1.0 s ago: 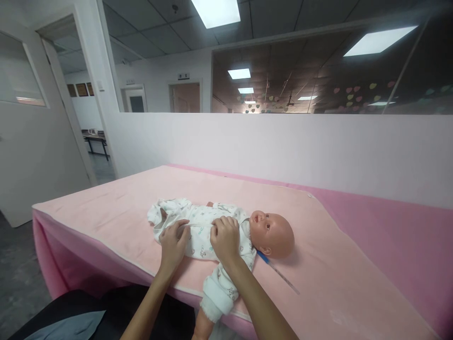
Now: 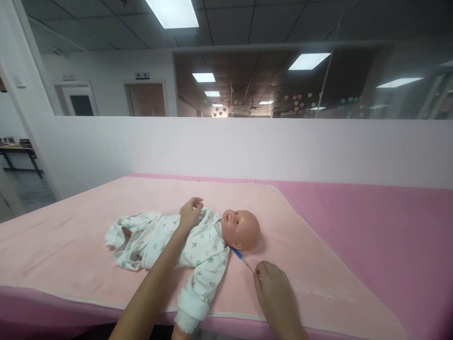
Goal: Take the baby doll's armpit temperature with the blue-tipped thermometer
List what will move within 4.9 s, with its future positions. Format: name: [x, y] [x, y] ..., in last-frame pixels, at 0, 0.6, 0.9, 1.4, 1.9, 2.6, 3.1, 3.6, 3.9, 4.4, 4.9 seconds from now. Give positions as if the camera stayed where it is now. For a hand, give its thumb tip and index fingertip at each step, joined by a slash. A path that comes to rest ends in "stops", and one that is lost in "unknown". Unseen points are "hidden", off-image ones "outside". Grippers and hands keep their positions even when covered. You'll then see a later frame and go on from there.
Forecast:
blue-tipped thermometer: [246, 263] [225, 209] [216, 205] [227, 193] [230, 176] [241, 242] [250, 265] [252, 265] stops
left hand: [201, 205]/[202, 202] [200, 206]/[201, 205] [200, 207]/[202, 206] [201, 208]/[203, 206] [201, 208]/[203, 206] [209, 213]/[211, 216] [209, 229]/[211, 227] [206, 228]/[212, 227] [207, 229]/[211, 227] [209, 222]/[213, 224] [208, 223]/[213, 224]
right hand: [262, 272]/[258, 278] [244, 186]/[256, 206] [226, 183]/[241, 197] [240, 179]/[253, 190] [245, 165]/[261, 178] [253, 220]/[269, 241] [265, 253]/[274, 267] [206, 225]/[198, 214] [207, 229]/[202, 216] stops

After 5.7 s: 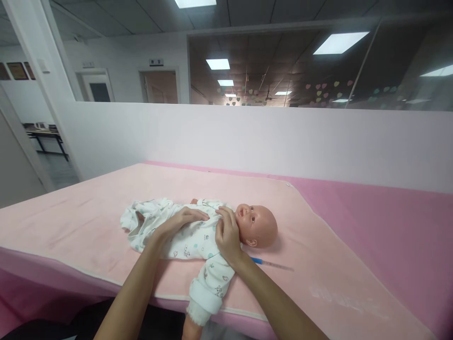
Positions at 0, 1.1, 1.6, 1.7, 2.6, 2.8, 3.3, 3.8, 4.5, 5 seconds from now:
left hand: [203, 218]/[208, 221] [203, 225]/[208, 219] [202, 222]/[205, 222] [202, 219]/[206, 221] [203, 227]/[208, 220] [204, 227]/[207, 221] [204, 226]/[205, 225] [204, 225]/[206, 223] [203, 226]/[206, 217] [200, 225]/[203, 206]
right hand: [222, 220]/[214, 210] [208, 222]/[209, 225] stops

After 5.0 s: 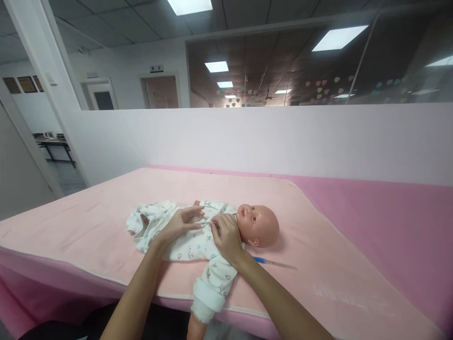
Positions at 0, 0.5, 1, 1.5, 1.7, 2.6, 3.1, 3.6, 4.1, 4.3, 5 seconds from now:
left hand: [201, 226]/[204, 208] [185, 227]/[189, 225] [183, 223]/[186, 224] [188, 232]/[189, 222] [187, 230]/[188, 224] [186, 231]/[186, 221] [186, 226]/[186, 225] [186, 226]/[186, 221] [184, 225]/[186, 220] [183, 225]/[186, 221] [230, 206]/[231, 207]
right hand: [212, 222]/[211, 226] [212, 222]/[212, 227] [211, 223]/[211, 226] [211, 223]/[211, 225] [212, 222]/[211, 225] [213, 222]/[211, 226] [213, 223]/[212, 227] [213, 224]/[212, 227] [212, 223]/[212, 226] [213, 224]/[212, 226] [270, 262]/[264, 258]

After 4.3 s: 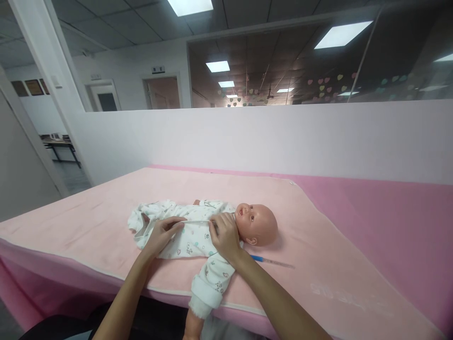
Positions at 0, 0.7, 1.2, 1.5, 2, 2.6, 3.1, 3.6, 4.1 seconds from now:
blue-tipped thermometer: [271, 262] [267, 261] [283, 269] [295, 260] hidden hidden hidden hidden hidden
left hand: [183, 224]/[186, 219] [229, 205]/[230, 206] [223, 209]/[224, 199] [214, 200]/[214, 192] [213, 198]/[214, 191] [217, 198]/[217, 201] [222, 205]/[214, 211] stops
right hand: [212, 222]/[211, 225] [268, 260]/[262, 256] [302, 271]/[297, 263] [316, 264]/[311, 261] [225, 203]/[222, 203] [234, 220]/[231, 224] [262, 201]/[256, 205] [268, 202]/[262, 205] [264, 203]/[260, 209]

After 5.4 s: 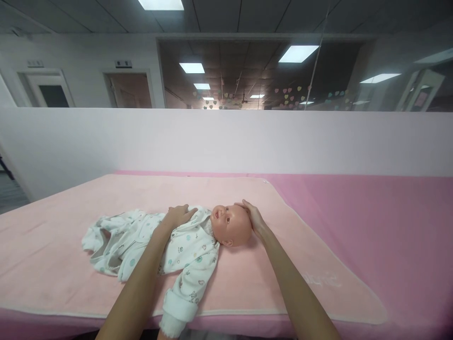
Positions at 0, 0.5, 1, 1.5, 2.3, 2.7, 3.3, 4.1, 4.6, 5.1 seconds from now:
left hand: [197, 209]/[189, 215] [197, 209]/[189, 215] [197, 209]/[189, 215] [197, 209]/[189, 215] [197, 209]/[190, 214] [197, 208]/[190, 214] [197, 209]/[189, 215] [197, 209]/[190, 215] [199, 210]/[200, 210] [189, 200]/[192, 202]
right hand: [242, 200]/[236, 205] [239, 201]/[235, 208] [240, 200]/[234, 208] [241, 200]/[234, 206] [239, 201]/[234, 207] [241, 200]/[235, 204] [239, 201]/[234, 208] [243, 199]/[237, 204] [239, 201]/[236, 207] [200, 211]/[201, 218]

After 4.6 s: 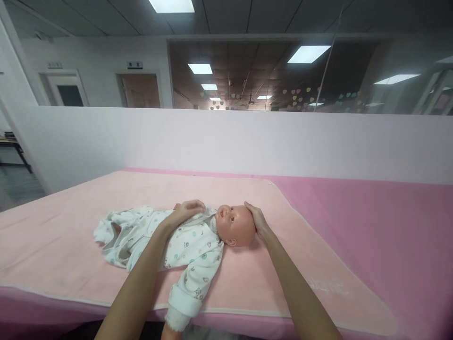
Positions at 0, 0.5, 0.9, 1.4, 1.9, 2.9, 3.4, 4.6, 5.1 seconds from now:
blue-tipped thermometer: hidden hidden hidden [212, 192] [204, 198] [247, 258] stops
left hand: [204, 209]/[205, 209] [195, 198]/[198, 201] [197, 198]/[199, 197] [198, 202]/[203, 198] [196, 198]/[201, 205] [203, 210]/[203, 214] [204, 215]/[205, 216] [201, 224]/[205, 222] [201, 221]/[205, 217]
right hand: [244, 202]/[241, 208] [205, 210]/[206, 216] [210, 209]/[208, 212] [229, 191]/[235, 200] [226, 191]/[230, 207] [204, 225]/[202, 223] [205, 225]/[201, 221] stops

